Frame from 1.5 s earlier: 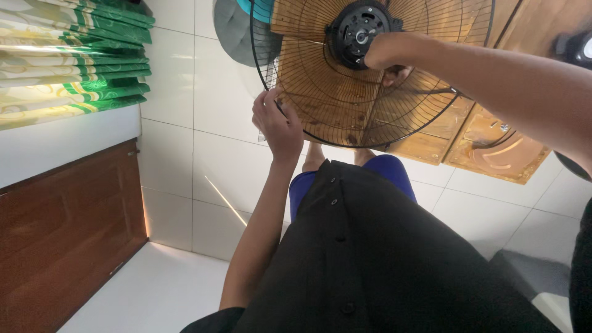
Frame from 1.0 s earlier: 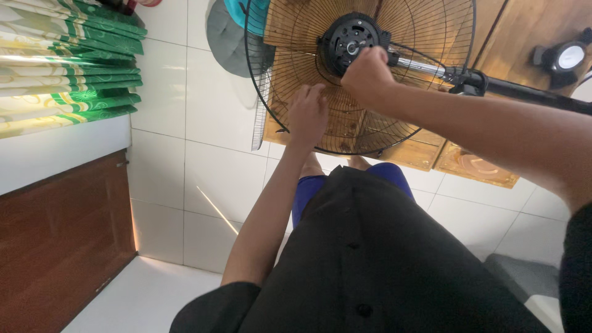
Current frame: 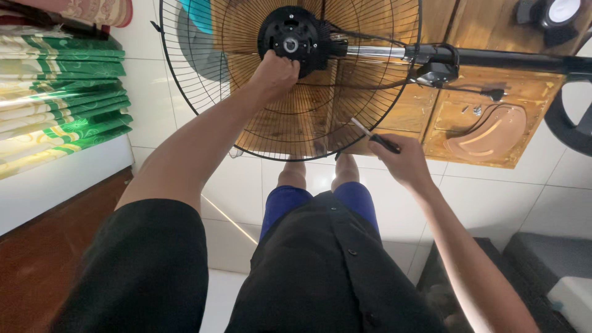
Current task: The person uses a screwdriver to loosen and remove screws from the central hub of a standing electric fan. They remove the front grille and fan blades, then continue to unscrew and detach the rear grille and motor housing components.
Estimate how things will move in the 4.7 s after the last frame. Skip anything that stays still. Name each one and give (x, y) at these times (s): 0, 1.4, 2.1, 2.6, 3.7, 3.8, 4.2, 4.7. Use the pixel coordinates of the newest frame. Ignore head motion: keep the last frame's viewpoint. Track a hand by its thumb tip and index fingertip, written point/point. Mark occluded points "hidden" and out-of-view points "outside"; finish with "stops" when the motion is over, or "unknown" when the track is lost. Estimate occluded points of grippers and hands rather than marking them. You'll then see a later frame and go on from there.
black-handled screwdriver: (373, 136) (369, 108) (372, 108) (372, 108) (296, 77) (294, 78) (286, 72) (265, 67)
left hand: (287, 78)/(287, 71) (290, 79)/(286, 74) (287, 76)/(280, 78) (287, 62)/(287, 70) (252, 85)/(256, 94) (251, 83)/(255, 91) (256, 87)/(261, 94) (270, 66)/(289, 72)
right hand: (373, 144)/(374, 141) (369, 116)/(369, 120) (373, 116)/(373, 120) (371, 115)/(372, 117) (298, 87)/(301, 76) (296, 89)/(301, 78) (281, 71)/(285, 81) (276, 83)/(275, 67)

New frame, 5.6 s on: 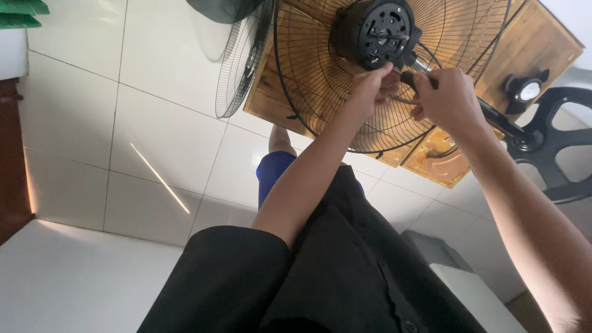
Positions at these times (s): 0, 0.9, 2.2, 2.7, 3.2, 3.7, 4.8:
black-handled screwdriver: (410, 79) (477, 190) (518, 171) (494, 137) (490, 173) (467, 157) (488, 58)
left hand: (390, 66)/(393, 73) (471, 168)/(464, 163) (470, 159)/(467, 152) (405, 104)/(402, 98) (400, 120)/(396, 114) (398, 115)/(392, 113) (398, 64)/outside
right hand: (417, 76)/(415, 89) (491, 204)/(479, 201) (520, 184)/(518, 172) (483, 144)/(489, 135) (493, 181)/(489, 170) (475, 158)/(467, 155) (488, 56)/(489, 57)

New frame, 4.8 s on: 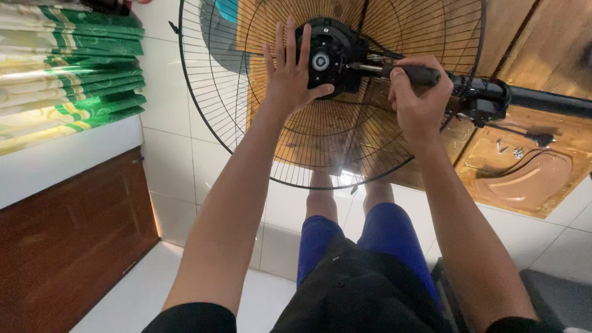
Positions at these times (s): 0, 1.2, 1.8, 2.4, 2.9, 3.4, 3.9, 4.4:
black-handled screwdriver: (396, 71) (379, 49) (370, 55) (365, 59) (362, 62) (362, 63) (367, 59) (366, 58)
left hand: (333, 90)/(305, 29) (339, 88)/(312, 20) (332, 82)/(300, 13) (331, 82)/(299, 12) (335, 86)/(301, 16) stops
right hand: (395, 69)/(397, 69) (367, 53)/(386, 70) (367, 51)/(371, 61) (376, 71)/(382, 71) (371, 76)/(383, 80) (347, 66)/(365, 71) (377, 74)/(394, 73) (357, 64)/(365, 77)

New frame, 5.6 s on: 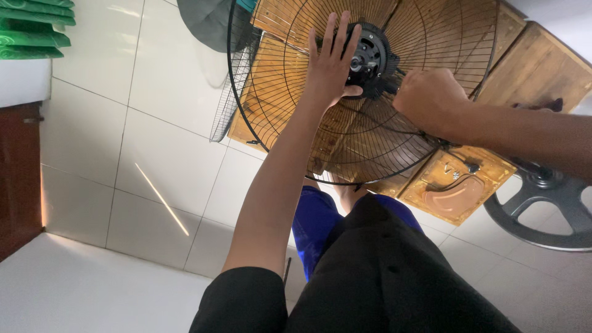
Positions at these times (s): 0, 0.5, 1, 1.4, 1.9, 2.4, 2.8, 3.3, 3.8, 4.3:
black-handled screwdriver: (401, 74) (420, 82) (413, 82) (412, 85) (410, 86) (397, 88) (411, 95) (398, 88) (411, 110) (386, 92)
left hand: (362, 96)/(356, 28) (362, 95)/(354, 29) (362, 96)/(356, 29) (365, 95)/(359, 29) (365, 97)/(358, 33) (368, 102)/(364, 36) (368, 102)/(366, 39) (366, 101)/(364, 37) (361, 103)/(360, 41) (354, 102)/(360, 49)
right hand: (417, 107)/(422, 102) (409, 80)/(413, 92) (417, 99)/(432, 101) (413, 98)/(422, 108) (411, 80)/(415, 91) (408, 126)/(412, 119) (419, 95)/(423, 107) (416, 118)/(423, 110) (404, 104)/(402, 113) (395, 130)/(400, 124)

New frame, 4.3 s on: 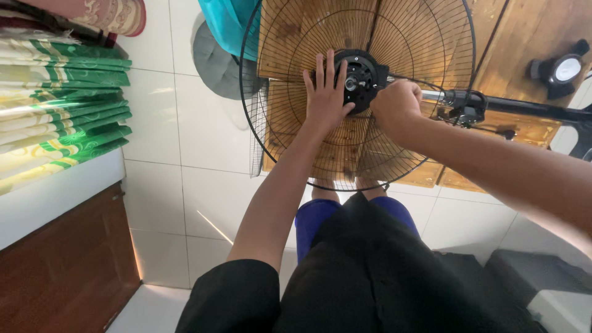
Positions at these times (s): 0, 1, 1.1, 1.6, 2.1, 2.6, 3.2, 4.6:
black-handled screwdriver: (377, 90) (396, 99) (393, 92) (395, 92) (398, 92) (401, 92) (406, 92) (395, 101)
left hand: (353, 108)/(341, 62) (380, 188)/(368, 164) (379, 170)/(371, 158) (378, 81)/(388, 78) (379, 75)/(395, 73) (409, 93)/(409, 66) (410, 90)/(415, 71) (318, 129)/(323, 124)
right hand: (396, 121)/(400, 114) (393, 98)/(397, 102) (399, 98)/(403, 103) (398, 101)/(398, 90) (402, 74)/(418, 71) (420, 100)/(410, 78) (418, 99)/(420, 90) (389, 104)/(392, 103)

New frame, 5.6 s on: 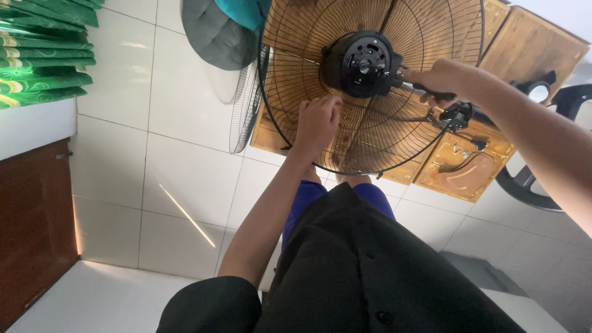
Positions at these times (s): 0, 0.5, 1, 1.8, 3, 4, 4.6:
black-handled screwdriver: (424, 89) (417, 81) (415, 76) (427, 75) (450, 82) (443, 70) (464, 75)
left hand: (336, 108)/(340, 103) (340, 111)/(345, 106) (349, 141)/(356, 126) (356, 207)/(352, 207) (418, 77)/(417, 86) (402, 75)/(403, 76) (402, 78)/(399, 79)
right hand: (409, 77)/(420, 93) (408, 92)/(434, 98) (412, 86)/(436, 97) (433, 89)/(444, 88) (454, 86)/(457, 101) (460, 97)/(461, 89) (470, 112)/(476, 89)

